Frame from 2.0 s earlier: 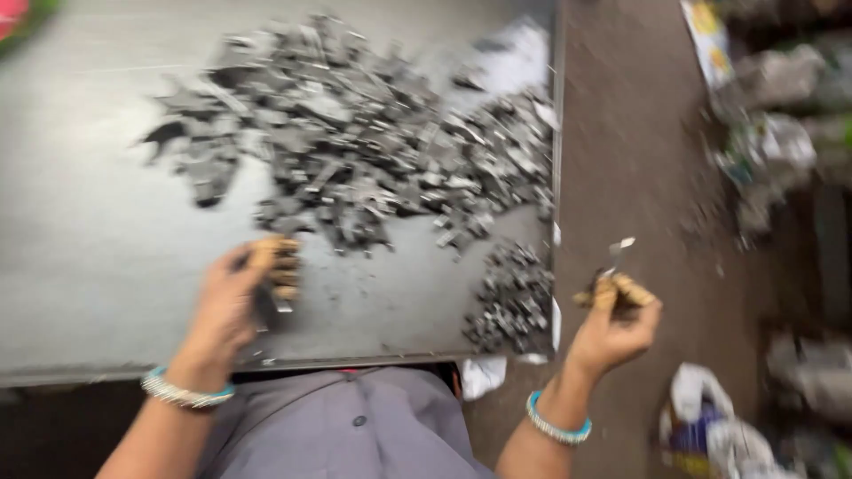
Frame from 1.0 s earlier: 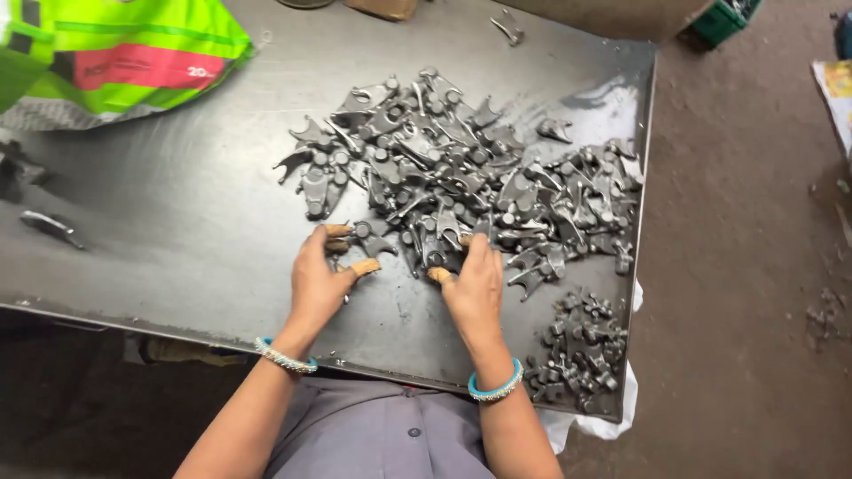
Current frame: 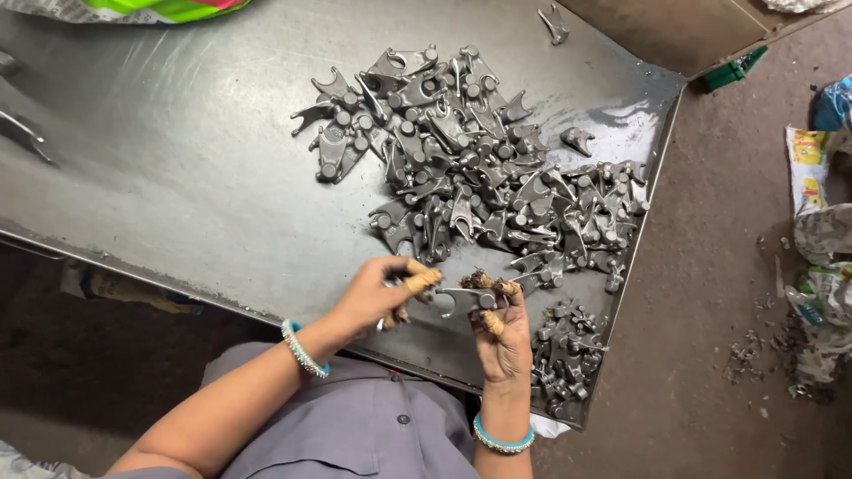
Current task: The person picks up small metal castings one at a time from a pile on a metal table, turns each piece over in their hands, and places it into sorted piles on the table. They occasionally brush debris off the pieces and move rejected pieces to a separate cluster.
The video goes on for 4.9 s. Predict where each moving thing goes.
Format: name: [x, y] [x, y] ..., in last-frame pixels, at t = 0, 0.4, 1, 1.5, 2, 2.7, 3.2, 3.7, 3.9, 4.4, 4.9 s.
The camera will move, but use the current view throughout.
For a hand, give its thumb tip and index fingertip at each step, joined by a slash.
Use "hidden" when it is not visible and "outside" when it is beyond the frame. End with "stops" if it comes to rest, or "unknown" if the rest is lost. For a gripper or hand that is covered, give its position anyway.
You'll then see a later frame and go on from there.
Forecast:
handful of forked metal castings: [390, 313] [392, 324] [370, 273] [347, 263] [359, 276] [379, 301] hidden hidden hidden hidden hidden
forked metal casting: [465, 299] [456, 294] [386, 257] hidden hidden hidden hidden hidden hidden hidden hidden
forked metal casting: hidden hidden hidden [448, 290] [490, 289] [469, 289] [606, 378] hidden hidden hidden hidden
forked metal casting: hidden hidden hidden hidden hidden hidden hidden hidden hidden [449, 284] [467, 281]
left hand: [427, 279]/[429, 284] [432, 278]/[441, 288] [376, 215]/[408, 238] [368, 222]/[373, 219] [373, 233]/[387, 236] [396, 259]/[423, 262] unknown
right hand: [489, 315]/[505, 284] [480, 303]/[475, 283] [438, 271]/[456, 247] [441, 305]/[459, 292] [512, 301]/[496, 296] [497, 301]/[483, 303] [624, 390]/[616, 387] [625, 380]/[627, 382] [519, 300]/[529, 293] [461, 283]/[475, 272] [447, 285]/[473, 272]

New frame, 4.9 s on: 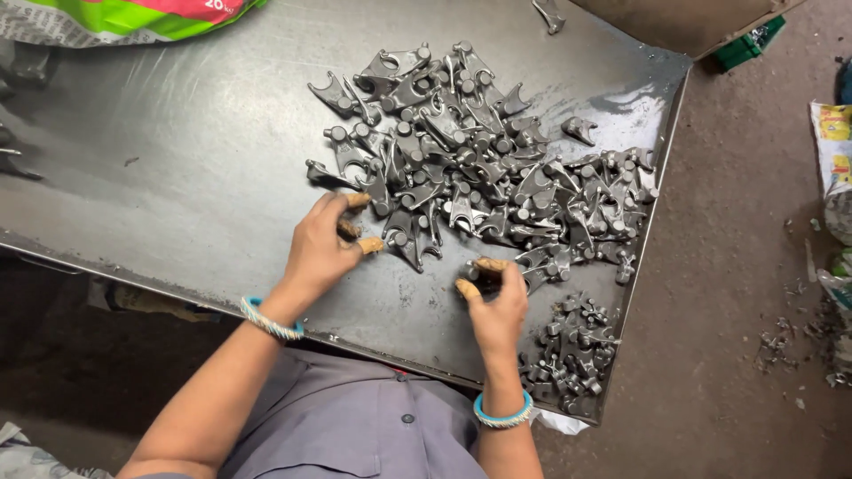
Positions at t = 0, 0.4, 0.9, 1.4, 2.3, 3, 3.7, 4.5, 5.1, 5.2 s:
forked metal casting: [479, 277] [471, 282] [572, 337] [655, 389] hidden hidden hidden hidden hidden hidden
forked metal casting: hidden hidden hidden hidden hidden [478, 261] [468, 263] [374, 241] [405, 289] [399, 284]
forked metal casting: hidden hidden hidden hidden hidden hidden hidden [464, 251] [426, 268] [421, 269]
left hand: [374, 243]/[364, 203] [414, 278]/[410, 258] [399, 267]/[394, 241] [373, 256]/[361, 228] [410, 265]/[406, 222] [414, 241]/[418, 227] [441, 243]/[449, 245] [399, 238]/[396, 209] [420, 250]/[439, 243] [413, 244]/[428, 235]
right hand: [459, 282]/[484, 267] [459, 296]/[486, 279] [543, 325]/[583, 321] [632, 382]/[662, 390] [450, 218]/[474, 175] [480, 275]/[498, 243] [496, 268]/[479, 265] [456, 264]/[473, 240] [466, 253]/[474, 230] [467, 238]/[483, 211]

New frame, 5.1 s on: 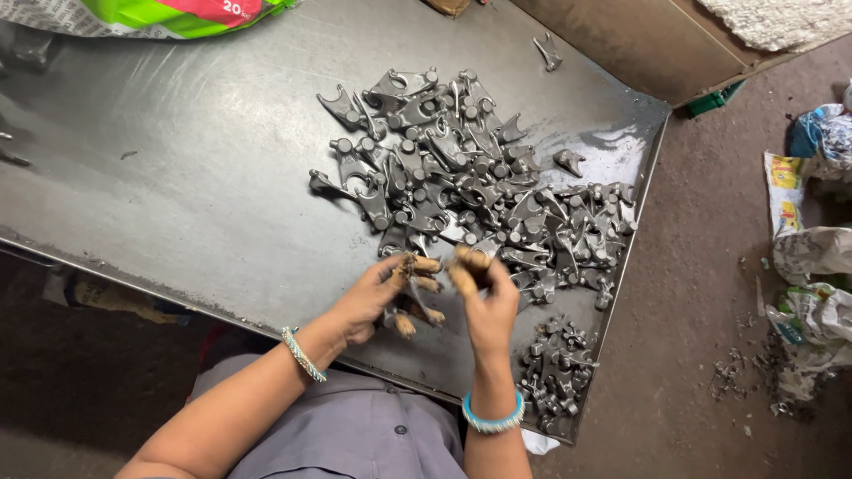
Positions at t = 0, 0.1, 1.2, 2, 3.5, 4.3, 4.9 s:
forked metal casting: [397, 303] [390, 298] [379, 284] [367, 312] hidden hidden hidden
forked metal casting: [418, 283] [413, 284] [389, 293] [384, 305] hidden hidden hidden
forked metal casting: hidden hidden [470, 302] [390, 289] hidden hidden hidden
shiny forked metal casting: hidden hidden [486, 262] [485, 250] [475, 293] [464, 306] [439, 302]
left hand: [415, 266]/[432, 260] [407, 260]/[421, 251] [404, 288]/[401, 273] [386, 251]/[410, 267] [102, 93]/[123, 74] [434, 272]/[453, 274] [435, 284]/[440, 278]
right hand: [457, 272]/[465, 250] [457, 257]/[475, 232] [468, 316]/[490, 298] [469, 261]/[498, 244] [457, 314]/[489, 300] [474, 328]/[498, 303] [459, 313]/[456, 301]

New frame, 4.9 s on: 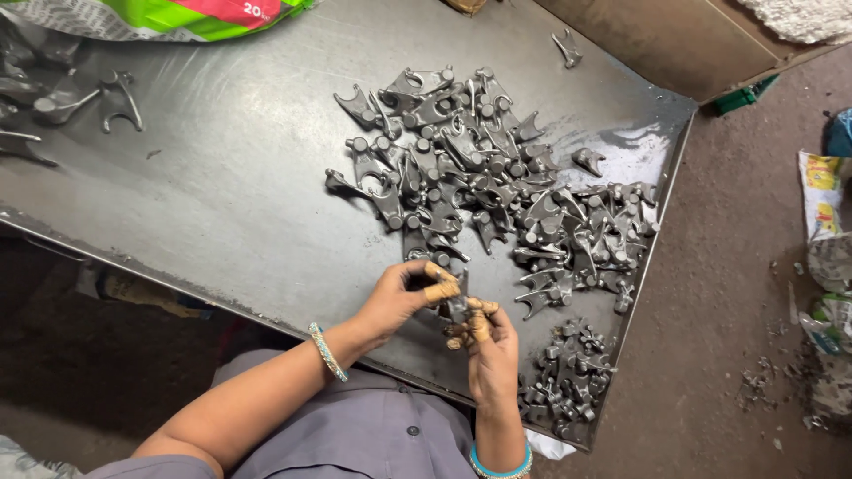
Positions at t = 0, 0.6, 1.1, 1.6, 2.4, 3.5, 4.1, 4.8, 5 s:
shiny forked metal casting: [453, 303] [450, 289] [450, 289] [450, 289] [450, 289] [450, 289] [450, 289] [450, 289] [379, 276]
forked metal casting: hidden [468, 279] [480, 270] [498, 296] [396, 280] [399, 283] [417, 311] [377, 268] [346, 251]
forked metal casting: hidden hidden hidden hidden [474, 290] [476, 308] [451, 300] [387, 270] [353, 253]
left hand: [449, 285]/[455, 278] [394, 240]/[394, 235] [431, 307]/[406, 255] [449, 285]/[434, 259] [400, 235]/[415, 238] [404, 248]/[413, 240] [423, 268]/[443, 273] [380, 229]/[395, 222] [347, 214]/[364, 204]
right hand: [473, 314]/[471, 302] [483, 277]/[492, 267] [473, 282]/[495, 267] [518, 303]/[525, 277] [456, 300]/[479, 278] [471, 319]/[488, 301] [473, 306]/[475, 293] [432, 286]/[451, 262] [401, 290]/[421, 270]

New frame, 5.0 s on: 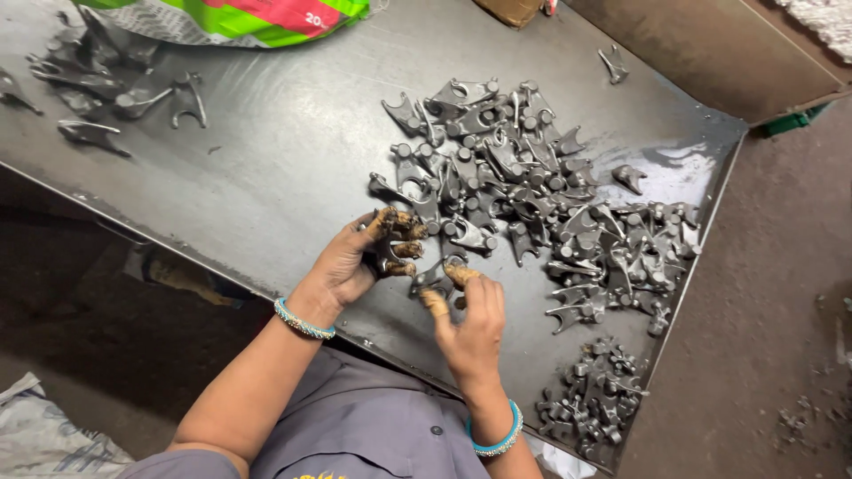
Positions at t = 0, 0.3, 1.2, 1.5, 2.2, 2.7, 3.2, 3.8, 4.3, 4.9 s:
shiny forked metal casting: [433, 279] [425, 283] [389, 275] [327, 320] hidden hidden hidden hidden hidden hidden
forked metal casting: [382, 253] [371, 244] [345, 241] hidden hidden hidden hidden hidden hidden hidden
forked metal casting: [389, 255] [378, 248] [353, 245] hidden hidden hidden hidden hidden hidden hidden
forked metal casting: hidden hidden hidden hidden hidden [456, 290] [456, 290] [455, 315] [485, 324] [494, 321]
heap of grey metal castings: [490, 173] [490, 173] [490, 173] [490, 173] [490, 173] [477, 167] [474, 186] [490, 199] stops
left hand: [386, 217]/[402, 209] [375, 209]/[386, 201] [365, 223]/[371, 215] [398, 233]/[412, 230] [201, 96]/[185, 71] [406, 194]/[408, 89] [396, 207]/[417, 128] [391, 265]/[397, 202] [443, 297]/[446, 266] [477, 303]/[478, 293]
right hand: [432, 295]/[453, 277] [426, 274]/[435, 265] [403, 265]/[425, 249] [397, 286]/[409, 261] [467, 261]/[475, 246] [449, 127]/[475, 78] [453, 161]/[463, 103] [476, 327]/[468, 294] [486, 334]/[498, 321] [519, 327]/[506, 316]

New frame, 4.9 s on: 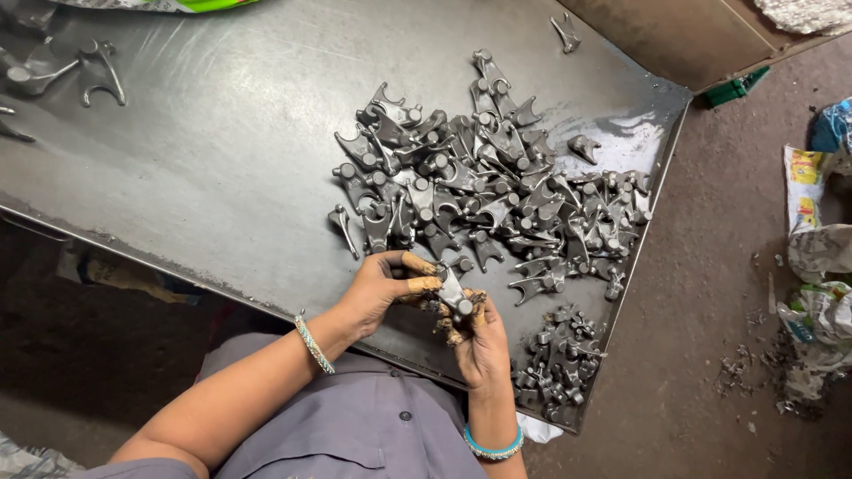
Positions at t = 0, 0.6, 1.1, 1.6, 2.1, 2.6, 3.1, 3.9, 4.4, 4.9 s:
forked metal casting: [454, 295] [376, 273] [371, 296] hidden hidden hidden hidden hidden hidden hidden
forked metal casting: hidden [437, 278] [438, 288] [453, 305] [456, 285] [449, 290] [408, 289] [414, 313] [401, 317] [261, 209]
forked metal casting: hidden hidden hidden hidden hidden hidden [476, 246] [455, 288] [428, 309] [274, 190]
forked metal casting: hidden hidden hidden hidden hidden hidden hidden [438, 244] [438, 244] [413, 265]
left hand: [435, 278]/[437, 268] [389, 228]/[402, 215] [409, 258]/[416, 252] [439, 285]/[438, 291] [439, 274]/[450, 275] [423, 245]/[449, 272] [411, 240]/[436, 262] [434, 272]/[448, 281] [422, 260]/[450, 280] [246, 153]/[280, 148]
right hand: [479, 300]/[467, 290] [457, 294]/[471, 266] [459, 303]/[478, 281] [461, 324]/[490, 298] [484, 296]/[478, 285] [474, 293]/[478, 280] [473, 255]/[506, 238] [479, 297]/[472, 283] [468, 298]/[466, 283] [425, 255]/[432, 231]

